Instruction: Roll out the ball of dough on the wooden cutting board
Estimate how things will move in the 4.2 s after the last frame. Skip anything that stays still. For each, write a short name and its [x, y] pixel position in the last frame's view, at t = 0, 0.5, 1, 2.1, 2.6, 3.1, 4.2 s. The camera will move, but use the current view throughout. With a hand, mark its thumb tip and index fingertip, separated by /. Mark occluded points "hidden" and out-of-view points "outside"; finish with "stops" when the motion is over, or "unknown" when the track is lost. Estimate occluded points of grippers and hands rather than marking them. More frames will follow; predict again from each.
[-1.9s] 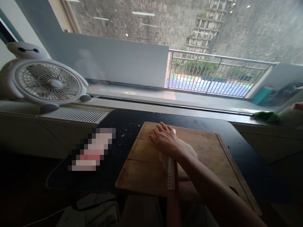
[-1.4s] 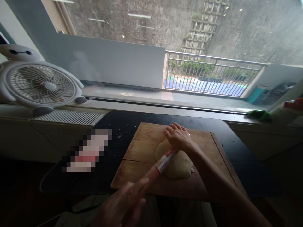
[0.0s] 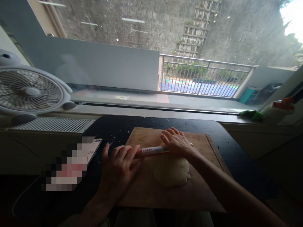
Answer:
wooden rolling pin with red and white label: [149, 151] [149, 148] [158, 137] [153, 144] [149, 142] [148, 146] [149, 152]
left hand: [141, 158]/[140, 147] [139, 155]/[140, 143] [150, 137]/[153, 130] [156, 149]/[158, 139] [131, 145]/[136, 136] [132, 147]/[137, 138] [134, 149]/[141, 141]
right hand: [162, 134]/[161, 132] [164, 134]/[163, 133] [168, 138]/[166, 137] [174, 136]/[172, 132] [174, 134]/[173, 129] [176, 140]/[175, 135] [180, 146]/[178, 139]

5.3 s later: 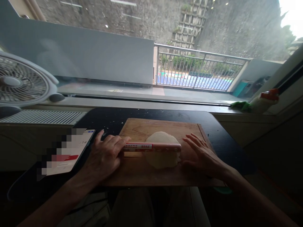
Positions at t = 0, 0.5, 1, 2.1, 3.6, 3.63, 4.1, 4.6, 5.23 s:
wooden rolling pin with red and white label: [143, 148] [144, 143] [143, 143] [145, 142] [140, 136] [140, 135] [145, 135] [155, 141] [162, 140]
left hand: [119, 151]/[130, 142] [121, 150]/[127, 140] [121, 149]/[127, 140] [122, 149]/[127, 140] [135, 136]/[143, 130] [135, 136]/[143, 130] [140, 136]/[148, 132] [164, 143]/[168, 137] [180, 139]/[177, 137]
right hand: [186, 162]/[184, 139] [181, 161]/[178, 133] [181, 156]/[179, 131] [177, 163]/[174, 133] [166, 136]/[165, 132] [167, 135]/[165, 132] [174, 133]/[170, 133] [184, 143]/[179, 139] [189, 146]/[187, 143]

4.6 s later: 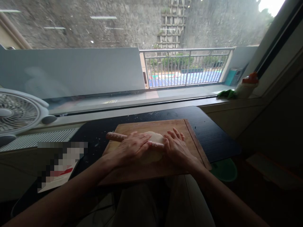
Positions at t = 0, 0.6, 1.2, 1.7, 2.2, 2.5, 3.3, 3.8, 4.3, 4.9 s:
wooden rolling pin with red and white label: [141, 142] [148, 140] [148, 139] [147, 140] [138, 141] [129, 139] [132, 135] [130, 138] [129, 141] [131, 142]
left hand: [148, 142]/[153, 136] [163, 136]/[162, 135] [163, 136]/[161, 136] [162, 138]/[162, 135] [124, 147]/[125, 139] [114, 142]/[116, 133] [101, 136]/[102, 130] [98, 135]/[104, 134] [103, 137]/[107, 135] [105, 139]/[108, 138]
right hand: [167, 139]/[164, 137] [172, 140]/[172, 139] [173, 141]/[173, 138] [170, 143]/[170, 137] [163, 134]/[162, 133] [155, 136]/[154, 136] [159, 134]/[157, 135] [158, 137]/[156, 136] [156, 141]/[156, 136] [158, 130]/[158, 126]

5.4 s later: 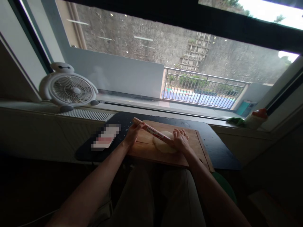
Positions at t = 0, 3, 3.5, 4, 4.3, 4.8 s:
wooden rolling pin with red and white label: [155, 132] [153, 132] [154, 134] [154, 133] [153, 134] [153, 145]
left hand: [144, 125]/[144, 125] [143, 124]/[142, 126] [143, 124]/[143, 126] [144, 124]/[143, 125] [143, 124]/[143, 125] [134, 137]/[133, 138]
right hand: [175, 133]/[174, 131] [173, 131]/[172, 129] [174, 135]/[172, 131] [174, 137]/[171, 133] [173, 138]/[171, 134] [175, 139]/[172, 137]

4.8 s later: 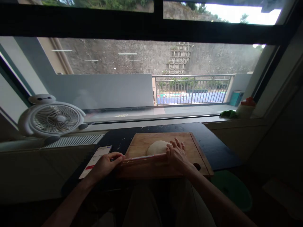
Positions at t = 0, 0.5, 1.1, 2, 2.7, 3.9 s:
wooden rolling pin with red and white label: [146, 160] [148, 156] [148, 161] [148, 158] [147, 165] [174, 151]
left hand: [124, 157]/[125, 157] [151, 148]/[149, 143] [153, 156]/[151, 148] [154, 150]/[150, 141] [154, 163]/[152, 150] [157, 137]/[157, 136]
right hand: [168, 148]/[166, 146] [172, 147]/[171, 148] [171, 155]/[170, 149] [171, 148]/[171, 143] [172, 158]/[169, 150] [193, 147]/[195, 153]

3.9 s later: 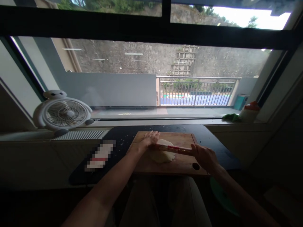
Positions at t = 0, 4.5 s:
wooden rolling pin with red and white label: [176, 149] [178, 155]
right hand: [194, 147]/[195, 153] [194, 161]/[196, 165]

